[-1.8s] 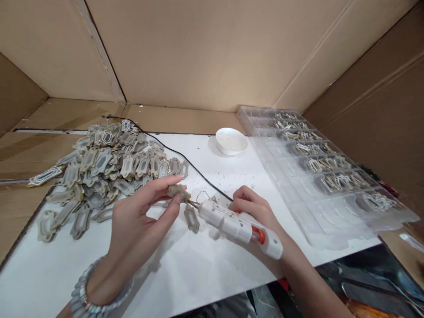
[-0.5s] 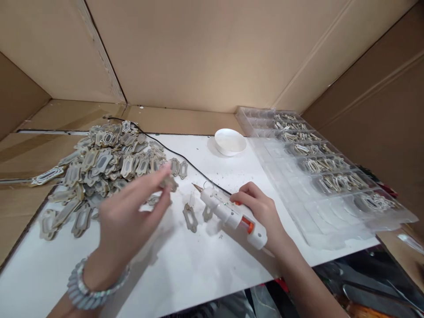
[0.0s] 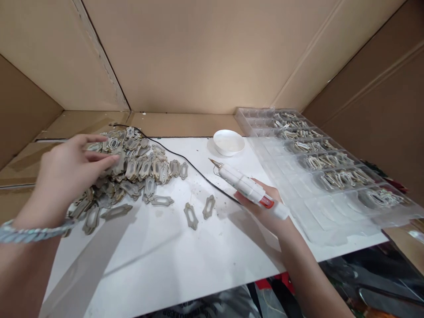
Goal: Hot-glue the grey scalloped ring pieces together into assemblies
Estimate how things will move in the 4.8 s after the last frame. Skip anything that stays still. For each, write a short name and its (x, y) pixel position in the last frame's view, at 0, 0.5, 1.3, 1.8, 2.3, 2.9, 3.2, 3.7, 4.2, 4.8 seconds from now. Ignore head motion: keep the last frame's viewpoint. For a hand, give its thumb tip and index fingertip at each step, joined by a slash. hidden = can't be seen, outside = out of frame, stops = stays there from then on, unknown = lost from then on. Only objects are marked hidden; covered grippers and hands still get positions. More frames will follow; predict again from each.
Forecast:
white hot glue gun: (246, 186) (260, 182) (272, 173) (266, 171) (262, 177) (248, 196) (243, 211) (237, 224) stops
grey scalloped ring piece: (191, 216) (191, 216) (194, 217) (203, 216) (210, 229) (179, 190) (180, 190) (183, 191) stops
left hand: (122, 151)/(113, 147) (138, 159)/(130, 161) (182, 215)/(188, 219) (190, 219)/(202, 217) (213, 222)/(213, 217) (183, 188)/(178, 179) (184, 189)/(180, 178) (187, 193)/(185, 177) (188, 194)/(186, 180) (189, 196)/(187, 181)
right hand: (237, 196)/(233, 189) (240, 189)/(247, 197) (246, 188)/(245, 178) (246, 187)/(246, 183) (241, 188)/(243, 185) (228, 206)/(236, 208) (226, 214)/(228, 216) (222, 223)/(223, 225) stops

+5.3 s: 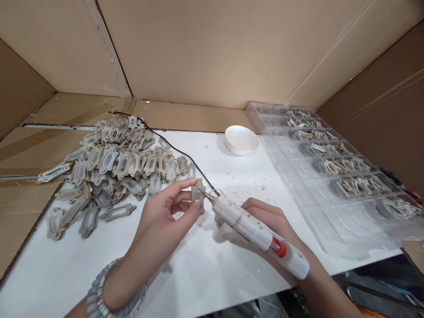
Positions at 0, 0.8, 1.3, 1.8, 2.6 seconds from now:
white hot glue gun: (252, 230) (253, 230) (253, 229) (259, 210) (251, 230)
grey scalloped ring piece: (197, 197) (197, 196) (196, 194) (187, 189) (191, 187)
left hand: (203, 200)/(199, 181) (204, 200)/(199, 181) (196, 200)/(199, 182) (191, 187)/(186, 174) (190, 180)/(184, 169)
right hand: (236, 230)/(241, 235) (237, 231)/(244, 236) (243, 225)/(247, 236) (251, 214)/(256, 221) (237, 235)/(247, 240)

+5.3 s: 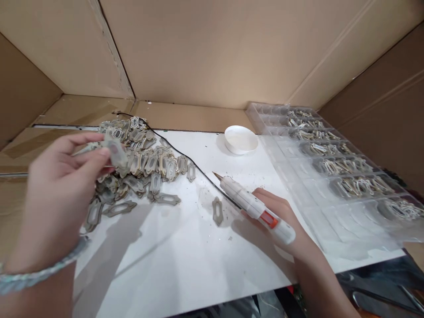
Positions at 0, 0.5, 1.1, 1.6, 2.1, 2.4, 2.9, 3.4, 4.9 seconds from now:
white hot glue gun: (252, 205) (257, 202) (257, 203) (258, 203) (276, 213) (273, 237) (260, 238) (258, 237) (255, 234)
grey scalloped ring piece: (115, 154) (94, 171) (64, 194) stops
grey scalloped ring piece: (168, 199) (168, 199) (168, 199) (175, 199) (186, 202) stops
right hand: (244, 215)/(259, 221) (246, 211)/(262, 219) (246, 211)/(262, 220) (247, 211)/(264, 219) (250, 216)/(265, 227) (252, 231)/(261, 244) (245, 234)/(245, 244) (245, 233)/(247, 244) (245, 232)/(254, 243)

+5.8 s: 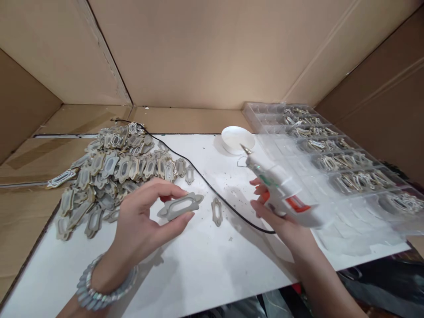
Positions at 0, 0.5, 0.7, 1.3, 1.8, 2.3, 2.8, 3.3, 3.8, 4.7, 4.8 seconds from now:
white hot glue gun: (278, 185) (273, 176) (270, 178) (265, 179) (268, 178) (264, 177) (261, 176) (244, 207) (243, 210) stops
grey scalloped ring piece: (180, 206) (205, 216) (205, 215) (212, 211) (211, 241) (208, 243) (174, 196) (160, 181) (164, 188) (166, 190) (166, 191)
left hand: (188, 207)/(183, 199) (210, 220)/(209, 211) (213, 219)/(209, 208) (213, 219)/(210, 208) (205, 222)/(231, 240) (203, 226)/(221, 219) (169, 201)/(177, 171) (161, 193)/(154, 164) (168, 198)/(164, 171) (172, 200)/(167, 174) (171, 201)/(166, 176)
right hand: (251, 199)/(256, 197) (235, 207)/(244, 190) (225, 217)/(238, 195) (218, 214)/(229, 195) (227, 248)/(225, 208) (224, 241)/(232, 213) (232, 207)/(238, 197) (225, 238)/(237, 232) (222, 236)/(232, 234) stops

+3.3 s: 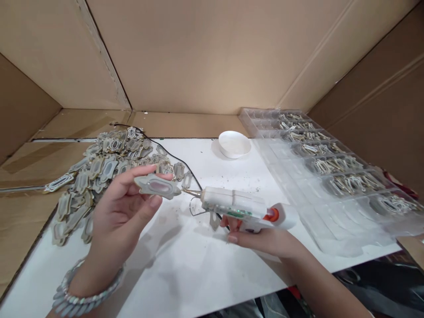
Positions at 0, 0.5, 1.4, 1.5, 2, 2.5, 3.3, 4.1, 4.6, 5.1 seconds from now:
white hot glue gun: (240, 209) (239, 213) (239, 214) (239, 214) (239, 214) (235, 213) (254, 195) (270, 189) (286, 180) (257, 211)
grey scalloped ring piece: (158, 185) (163, 191) (165, 194) (164, 195) (165, 194) (166, 196) (116, 212) (127, 214) (127, 214) hidden
grey scalloped ring piece: (214, 219) (214, 219) (214, 219) (214, 219) (214, 219) (214, 219) (214, 219) (214, 219) (209, 199) (178, 200)
left hand: (160, 196)/(153, 169) (166, 202)/(162, 175) (170, 203)/(165, 179) (169, 205)/(165, 181) (169, 203)/(165, 180) (165, 205)/(164, 185) (102, 220)/(106, 208) (205, 227)/(201, 215) (195, 204)/(200, 189) (171, 204)/(157, 187)
right hand: (222, 240)/(233, 234) (219, 239)/(229, 237) (220, 237)/(230, 239) (219, 238)/(231, 239) (217, 235)/(225, 237) (221, 236)/(233, 235) (234, 217)/(245, 222) (245, 207)/(256, 215) (256, 198)/(265, 204) (235, 224)/(253, 227)

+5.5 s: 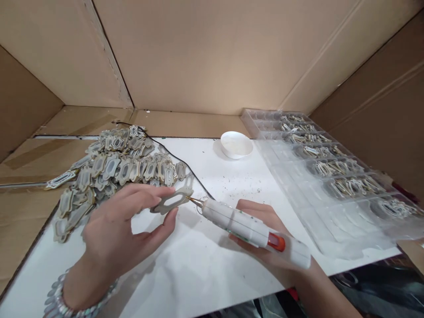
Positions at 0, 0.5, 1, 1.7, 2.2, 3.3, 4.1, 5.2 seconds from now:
white hot glue gun: (246, 227) (247, 229) (247, 230) (244, 229) (244, 228) (252, 211) (261, 191) (270, 204)
grey scalloped ring piece: (172, 201) (177, 198) (178, 197) (178, 197) (177, 198) (162, 200) (221, 218) (225, 245)
left hand: (173, 206)/(162, 208) (174, 208)/(176, 213) (174, 210)/(178, 215) (170, 213)/(176, 215) (170, 212)/(174, 216) (167, 209)/(143, 199) (219, 221)/(188, 212) (214, 225)/(230, 227)
right hand: (230, 233)/(251, 241) (234, 235)/(251, 242) (233, 237)/(252, 242) (231, 234)/(248, 242) (232, 233)/(248, 241) (232, 218)/(251, 228) (223, 225)/(234, 207) (238, 235)/(237, 219)

